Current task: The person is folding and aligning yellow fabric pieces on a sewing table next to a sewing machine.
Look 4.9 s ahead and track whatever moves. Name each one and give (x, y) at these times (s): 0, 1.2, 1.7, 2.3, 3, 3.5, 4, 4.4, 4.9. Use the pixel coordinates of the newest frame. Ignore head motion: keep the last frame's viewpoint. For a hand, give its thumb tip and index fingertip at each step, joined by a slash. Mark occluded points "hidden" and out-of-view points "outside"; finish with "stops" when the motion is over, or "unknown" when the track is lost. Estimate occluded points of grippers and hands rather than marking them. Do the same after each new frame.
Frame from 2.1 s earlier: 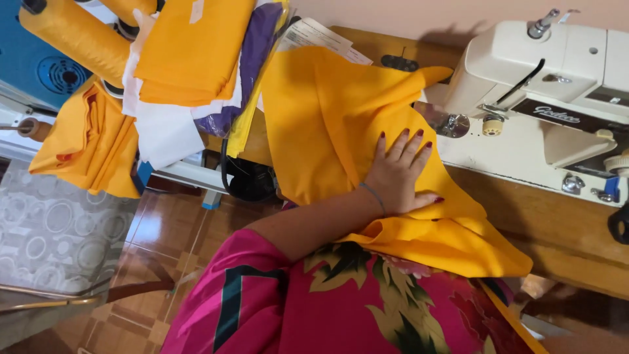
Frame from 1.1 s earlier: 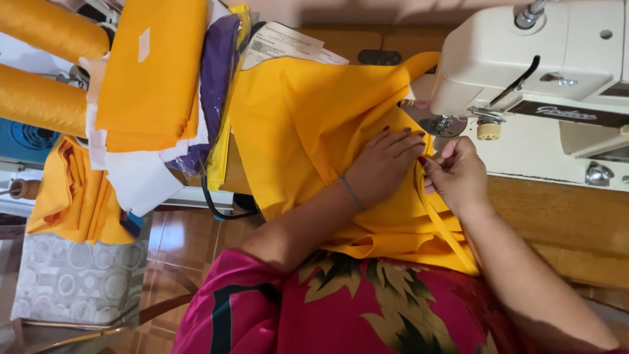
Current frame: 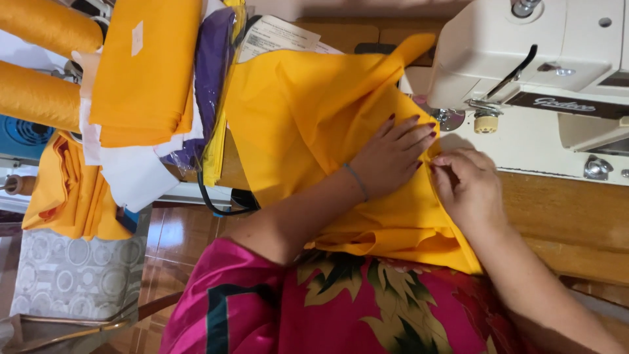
yellow fabric garment piece: (339, 148) (344, 150) (344, 148) (346, 146) (344, 144) (346, 140) stops
narrow yellow fabric strip: (439, 202) (444, 195) (447, 194) (456, 208) (452, 206) (457, 200) (452, 200) stops
left hand: (423, 162)/(436, 137) (427, 174)/(437, 142) (428, 175)/(441, 143) (428, 177)/(441, 139) (426, 174)/(442, 140) (427, 157)/(444, 140) (438, 144)/(442, 139) stops
right hand: (434, 166)/(436, 160) (440, 191)/(443, 167) (441, 190)/(444, 165) (459, 155)/(464, 122) (443, 171)/(434, 162) (453, 160)/(448, 153) (447, 168)/(452, 153) (446, 170)/(449, 154) (443, 171)/(445, 155)

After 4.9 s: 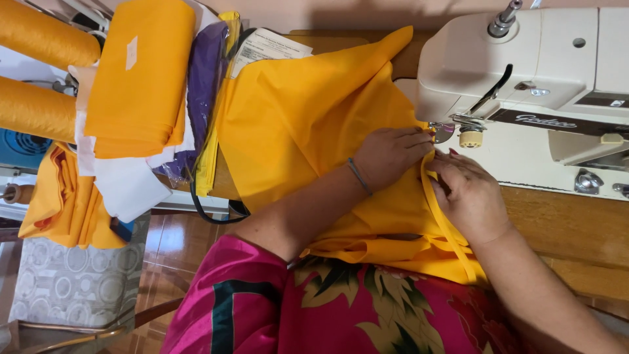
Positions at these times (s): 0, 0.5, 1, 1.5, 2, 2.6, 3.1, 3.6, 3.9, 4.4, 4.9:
left hand: (428, 151)/(433, 145) (426, 153)/(431, 147) (425, 154)/(431, 147) (424, 155)/(432, 147) (423, 155)/(431, 146) (421, 172)/(433, 146) (418, 187)/(434, 148) (417, 183)/(428, 145) stops
right hand: (429, 179)/(430, 163) (425, 176)/(427, 164) (426, 178)/(427, 165) (425, 177)/(425, 167) (425, 176)/(426, 167) (427, 179)/(425, 167) (444, 144)/(441, 119) (456, 128)/(453, 128) (444, 92)/(454, 77) (469, 118)/(482, 119) (453, 127)/(457, 128)

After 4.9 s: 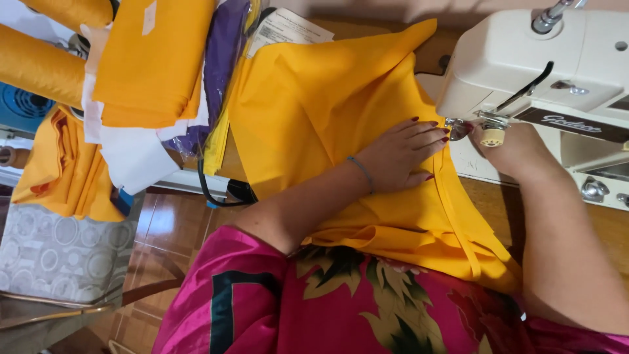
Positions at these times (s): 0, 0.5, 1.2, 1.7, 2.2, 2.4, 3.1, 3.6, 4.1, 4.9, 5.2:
narrow yellow fabric strip: (449, 204) (449, 205) (452, 205) (440, 193) (450, 212) (429, 199) (402, 176) (397, 203) (395, 204) (400, 197) (395, 193)
left hand: (431, 177)/(447, 141) (433, 178)/(447, 142) (432, 169)/(450, 134) (429, 166)/(442, 136) (437, 152)/(446, 137) (449, 149)/(444, 132) (430, 140)/(437, 135) (431, 153)/(437, 150) (436, 165)/(441, 152) (434, 153)/(442, 142) (431, 146)/(442, 137)
right hand: (473, 126)/(475, 129) (482, 124)/(498, 114) (467, 123)/(489, 113) (432, 185)/(448, 181) (442, 192)/(433, 198) (424, 224)/(409, 232) (422, 234)/(419, 196) (410, 231)/(416, 197) (412, 229)/(417, 198) (432, 207)/(425, 194) (427, 207)/(425, 190)

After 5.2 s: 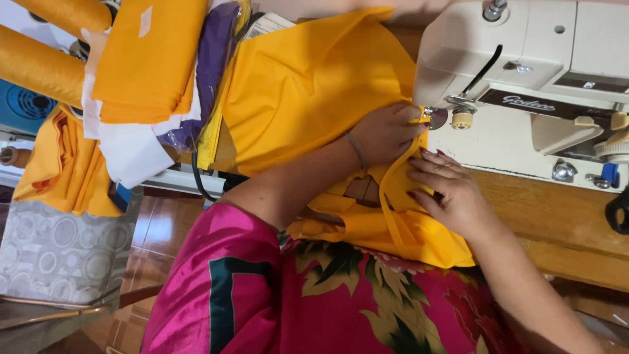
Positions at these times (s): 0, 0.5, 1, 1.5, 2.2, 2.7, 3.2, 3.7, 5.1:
narrow yellow fabric strip: (383, 182) (397, 188) (392, 190) (391, 188) (408, 183) (412, 187) (412, 187) (413, 181) (412, 196)
left hand: (416, 135)/(426, 126) (425, 145)/(422, 145) (425, 156)/(428, 147) (417, 152)/(425, 144) (421, 136)/(429, 130) (420, 150)/(424, 144) (423, 153)/(429, 144) (417, 156)/(429, 140) (303, 141)/(298, 139)

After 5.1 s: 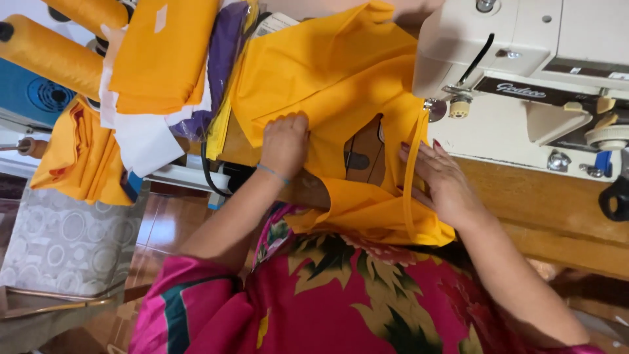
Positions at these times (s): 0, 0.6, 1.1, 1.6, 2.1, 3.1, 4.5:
yellow fabric garment piece: (339, 123) (344, 130) (340, 138) (343, 133) (345, 132) (347, 136) (347, 146)
left hand: (308, 133)/(303, 130) (369, 95)/(366, 73) (325, 167)/(318, 129) (418, 143)/(430, 117) (408, 127)/(429, 112) (395, 131)/(421, 108) (305, 113)/(281, 101)
right hand: (404, 186)/(403, 155) (405, 201)/(394, 165) (392, 210)/(399, 168) (418, 197)/(415, 182) (432, 191)/(425, 174) (417, 121)/(422, 128) (416, 134)/(424, 139)

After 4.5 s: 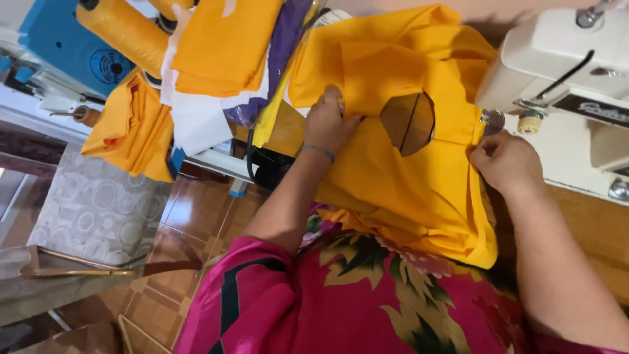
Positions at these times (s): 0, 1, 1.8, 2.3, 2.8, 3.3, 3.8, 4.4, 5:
yellow fabric garment piece: (398, 152) (404, 148) (400, 145) (401, 146) (398, 139) (401, 139) (400, 137) (406, 143) (406, 142)
narrow yellow fabric strip: (475, 192) (485, 194) (481, 196) (487, 193) (477, 182) (474, 189) (473, 189) (478, 194) (486, 192)
left hand: (361, 116)/(339, 101) (458, 130)/(435, 112) (446, 156)/(445, 135) (465, 155)/(472, 140) (483, 129)/(476, 131) (487, 129)/(481, 132) (471, 131)/(476, 133) (481, 168)/(476, 174) (457, 158)/(473, 133)
right hand: (472, 149)/(479, 155) (476, 149)/(488, 132) (470, 161)/(484, 156) (480, 167)/(493, 155) (464, 187)/(464, 176) (502, 177)/(510, 151) (469, 193)/(472, 170) (472, 139)/(471, 148) (476, 170)/(470, 168)

